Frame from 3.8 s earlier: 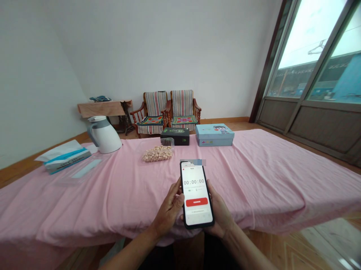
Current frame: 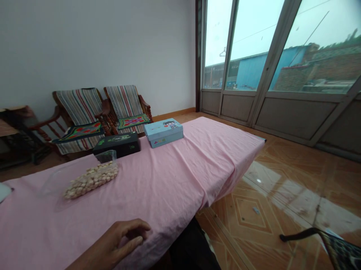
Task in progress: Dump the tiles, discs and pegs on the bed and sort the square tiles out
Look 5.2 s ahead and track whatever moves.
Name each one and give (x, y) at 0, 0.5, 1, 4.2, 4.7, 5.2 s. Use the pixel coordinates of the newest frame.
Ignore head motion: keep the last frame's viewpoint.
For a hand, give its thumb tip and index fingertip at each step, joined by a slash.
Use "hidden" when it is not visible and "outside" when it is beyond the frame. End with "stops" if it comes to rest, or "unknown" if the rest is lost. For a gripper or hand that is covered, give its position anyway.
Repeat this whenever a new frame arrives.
left hand: (144, 239)/(151, 233) (148, 195)/(149, 178) (150, 177)/(149, 164) outside outside unknown

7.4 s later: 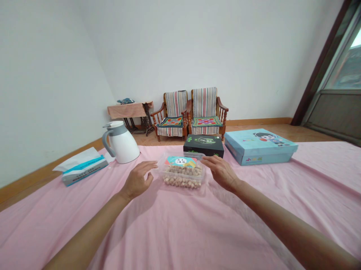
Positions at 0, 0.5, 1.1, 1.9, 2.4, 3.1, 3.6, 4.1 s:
clear plastic lid with colorful label: (180, 162) (181, 162) (206, 178) stops
clear plastic tub of wooden pegs: (183, 177) (183, 177) (208, 198) stops
left hand: (152, 171)/(157, 166) (162, 160)/(159, 166) (180, 181)/(176, 188) (181, 174)/(174, 183) (180, 172)/(175, 179) (182, 165)/(179, 166) (183, 163)/(181, 168) (184, 163)/(180, 171)
right hand: (212, 165)/(201, 161) (201, 163)/(204, 167) (231, 173)/(238, 181) (228, 169)/(235, 177) (227, 164)/(231, 173) (224, 163)/(223, 164) unknown

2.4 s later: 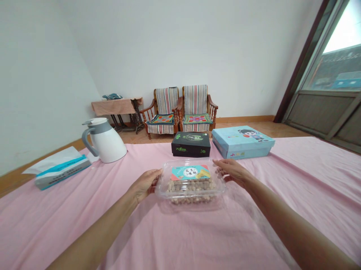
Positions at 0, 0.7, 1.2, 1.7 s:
left hand: (165, 169)/(161, 177) (168, 163)/(166, 164) (169, 161)/(168, 165) (169, 161)/(166, 169)
right hand: (211, 160)/(215, 169) (209, 159)/(208, 160) unknown

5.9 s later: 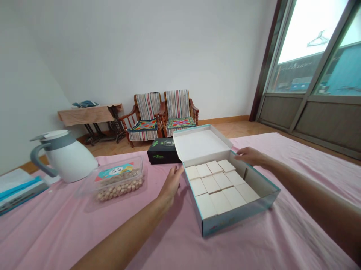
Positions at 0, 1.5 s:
light blue cardboard box: (227, 191) (216, 152)
bunch of square wooden tiles: (220, 187) (208, 158)
left hand: (183, 167)/(182, 166) (187, 130)/(189, 128)
right hand: (235, 158)/(237, 160) (204, 167)/(201, 151)

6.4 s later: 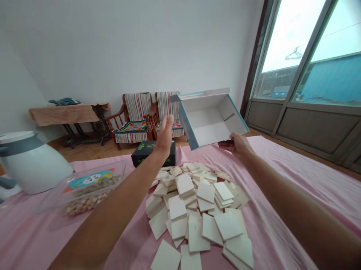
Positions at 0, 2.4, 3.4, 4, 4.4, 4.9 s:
light blue cardboard box: (211, 121) (207, 144) (207, 144) (207, 145) (212, 146) (202, 150)
left hand: (171, 116)/(173, 116) (137, 210)/(140, 195) outside/(106, 261) outside outside (63, 212)/(62, 193)
right hand: (228, 137)/(227, 134) (220, 165)/(219, 160) unknown

